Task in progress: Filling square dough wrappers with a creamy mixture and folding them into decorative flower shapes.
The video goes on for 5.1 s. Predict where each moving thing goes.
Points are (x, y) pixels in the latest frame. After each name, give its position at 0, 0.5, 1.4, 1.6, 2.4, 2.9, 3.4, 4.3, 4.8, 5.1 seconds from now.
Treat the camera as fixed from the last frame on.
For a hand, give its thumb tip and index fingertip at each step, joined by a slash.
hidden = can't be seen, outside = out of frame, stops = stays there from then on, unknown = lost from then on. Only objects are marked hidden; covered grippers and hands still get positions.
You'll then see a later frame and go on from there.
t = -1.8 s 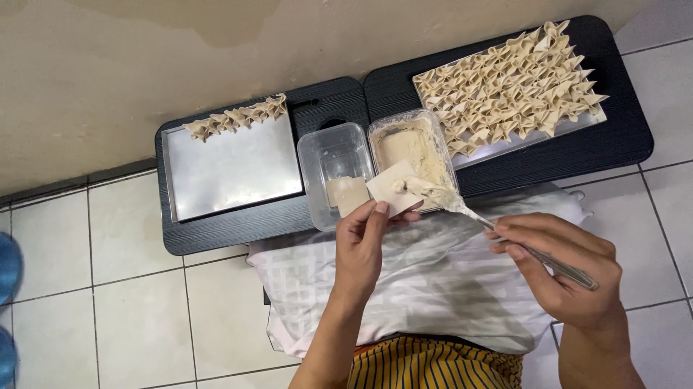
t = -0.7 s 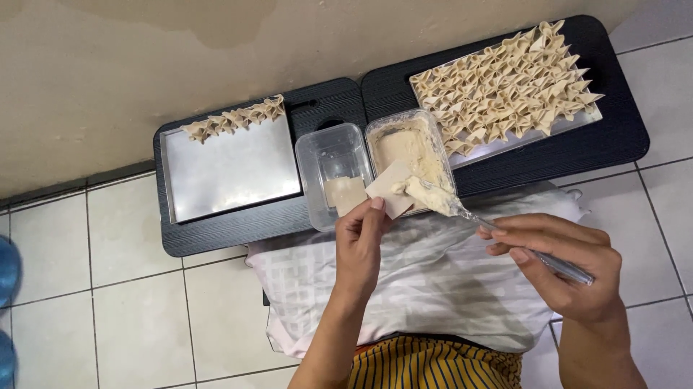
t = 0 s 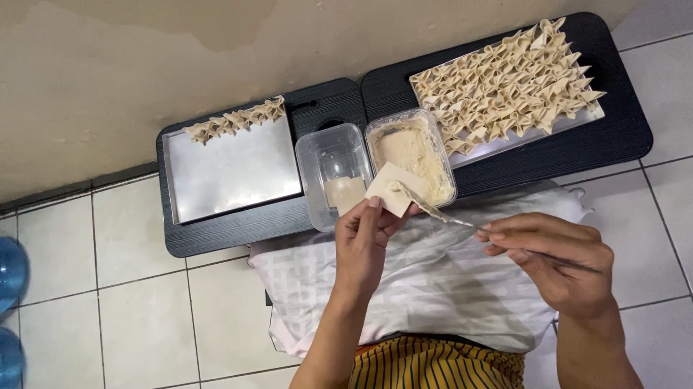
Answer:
square dough wrapper: (395, 189) (385, 184) (393, 197) (393, 199) (375, 196) (375, 195) (376, 194) (382, 186) stops
metal fork: (487, 230) (491, 228) (495, 205) (479, 198) (461, 179) (473, 171) (500, 165) (472, 184) (476, 200) (478, 206)
left hand: (374, 200)/(398, 205) (364, 195)/(378, 211) (373, 202)/(392, 190) (373, 204)/(391, 185) (354, 199)/(366, 182) (355, 200)/(366, 183) (357, 200)/(374, 192) (368, 197)/(384, 189) (363, 197)/(371, 179) (366, 199)/(376, 183)
right hand: (506, 252)/(500, 243) (514, 246)/(507, 237) (500, 217)/(497, 200) (485, 209)/(481, 194) (465, 171)/(456, 179) (497, 160)/(483, 167) (532, 157)/(516, 159) (497, 181)/(483, 177) (497, 213)/(489, 203) (497, 223)/(489, 211)

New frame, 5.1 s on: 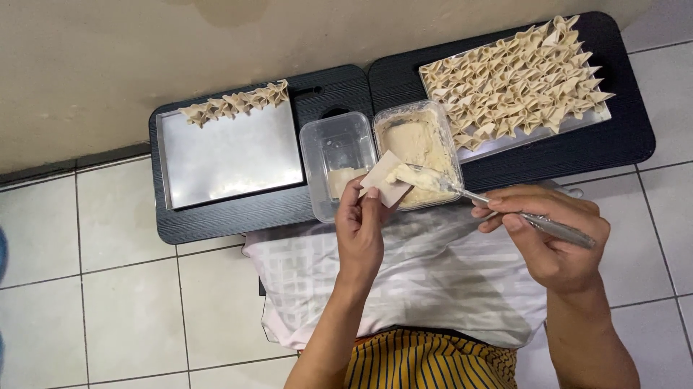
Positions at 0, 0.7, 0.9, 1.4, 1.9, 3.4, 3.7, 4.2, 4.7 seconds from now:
metal fork: (487, 201) (477, 214) (478, 218) (478, 220) (476, 214) (494, 204) (494, 206) stops
left hand: (373, 191)/(383, 176) (374, 198)/(374, 181) (368, 192)/(374, 179) (370, 199)/(368, 177) (367, 195)/(376, 197) (369, 186)/(367, 195) stops
right hand: (506, 219)/(499, 206) (496, 236)/(480, 227) (500, 237)/(488, 230) (494, 244)/(483, 231) (497, 237)/(489, 210) (521, 234)/(509, 221) (517, 234)/(504, 221) stops

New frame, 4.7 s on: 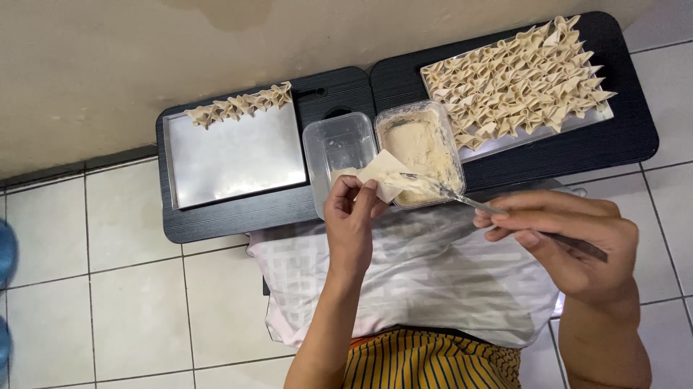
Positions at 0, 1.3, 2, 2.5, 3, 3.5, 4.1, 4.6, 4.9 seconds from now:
metal fork: (493, 210) (493, 204) (484, 195) (490, 195) (505, 197) (501, 202) (483, 201) (503, 222) (509, 228)
left hand: (370, 184)/(367, 194) (375, 185)/(376, 190) (369, 189)/(371, 194) (359, 184)/(360, 189) (359, 182)/(358, 187) (364, 183)/(366, 187) (369, 187)/(371, 188) (360, 185)/(358, 184) (356, 184)/(356, 190)
right hand: (512, 234)/(502, 223) (504, 227)/(496, 213) (497, 215)/(486, 203) (515, 219)/(507, 205) (530, 221)/(521, 208) (526, 225)/(516, 211) (505, 220)/(494, 207) (533, 248)/(521, 233) (536, 252)/(525, 239)

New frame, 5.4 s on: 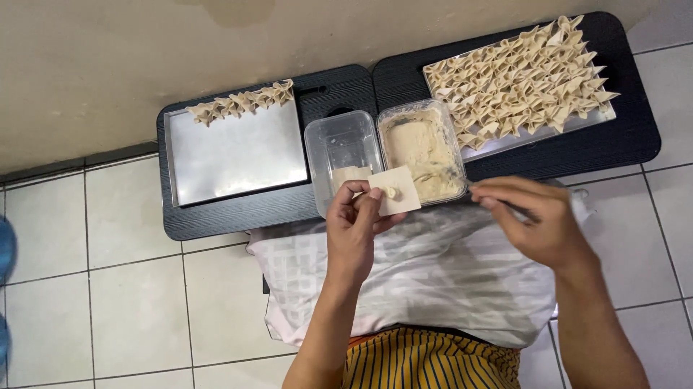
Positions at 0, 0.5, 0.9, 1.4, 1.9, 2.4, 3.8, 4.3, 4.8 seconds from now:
square dough wrapper: (393, 191) (394, 194) (405, 197) (406, 201) (415, 202) (412, 204) (424, 212) (426, 212) (430, 214)
metal fork: (476, 193) (458, 203) (449, 169) stops
left hand: (373, 192)/(376, 191) (370, 195)/(374, 195) (382, 194)/(387, 197) (386, 200)/(389, 203) (410, 225)/(407, 194) (415, 217)/(409, 203) (418, 227)/(418, 216) (416, 223)/(417, 198) (421, 231)/(423, 208)
right hand: (491, 204)/(476, 191) (459, 241)/(455, 209) (440, 220)/(436, 212) (427, 212)/(426, 212) (430, 204)/(433, 205) (431, 203)/(433, 207) (435, 206)/(443, 190) (437, 205)/(443, 193) (441, 203)/(447, 200)

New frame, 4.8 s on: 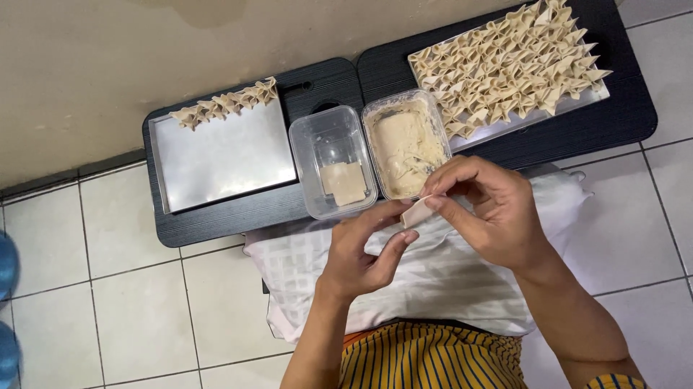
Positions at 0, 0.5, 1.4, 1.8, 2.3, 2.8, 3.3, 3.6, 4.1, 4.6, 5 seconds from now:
square dough wrapper: (418, 212) (412, 217) (417, 214) (414, 211) (400, 196) (399, 192) (396, 191) (397, 196) (399, 202) (394, 209) (395, 212)
left hand: (410, 229)/(411, 206) (399, 221)/(383, 208) (421, 228)/(417, 216) (421, 223)/(415, 215) (395, 209)/(393, 201) (398, 204)/(392, 196) (394, 206)/(389, 198) (398, 208)/(392, 199) (400, 216)/(394, 207) (391, 223)/(388, 214) (388, 223)/(385, 216)
right hand: (429, 200)/(435, 196) (424, 209)/(431, 200) (426, 207)/(433, 203) (423, 207)/(430, 203) (421, 212)/(440, 182) (417, 200)/(423, 195) (412, 207)/(414, 198) (413, 209)/(410, 210) (419, 205)/(418, 216) (410, 212)/(407, 218) (408, 219)/(410, 207)

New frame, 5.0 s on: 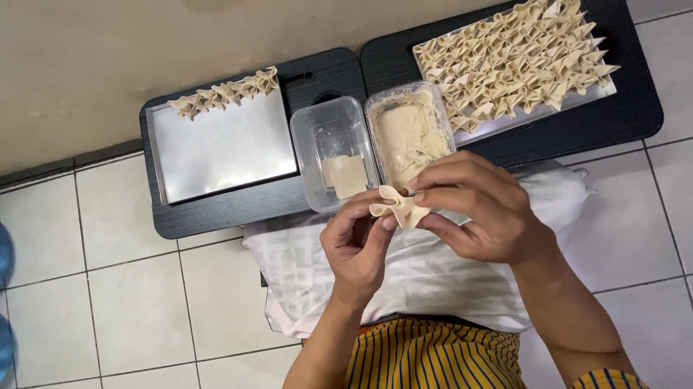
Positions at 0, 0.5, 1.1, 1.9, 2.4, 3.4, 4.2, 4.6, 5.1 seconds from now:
square dough wrapper: (398, 207) (400, 212) (397, 214) (391, 221) (385, 223) (386, 219) (390, 217) (391, 217) (386, 222)
left hand: (391, 218)/(388, 211) (394, 223)/(392, 213) (393, 221)/(388, 209) (393, 227)/(380, 214) (389, 230)/(376, 221) (389, 228)/(380, 218) (389, 227)/(382, 216) (385, 220)/(384, 212) (383, 224)/(379, 218)
right hand: (411, 214)/(414, 202) (411, 212)/(417, 208) (403, 217)/(412, 191) (397, 219)/(406, 198) (393, 222)/(402, 197) (395, 212)/(403, 191) (397, 212)/(403, 193) (397, 221)/(405, 194) (392, 220)/(400, 195)

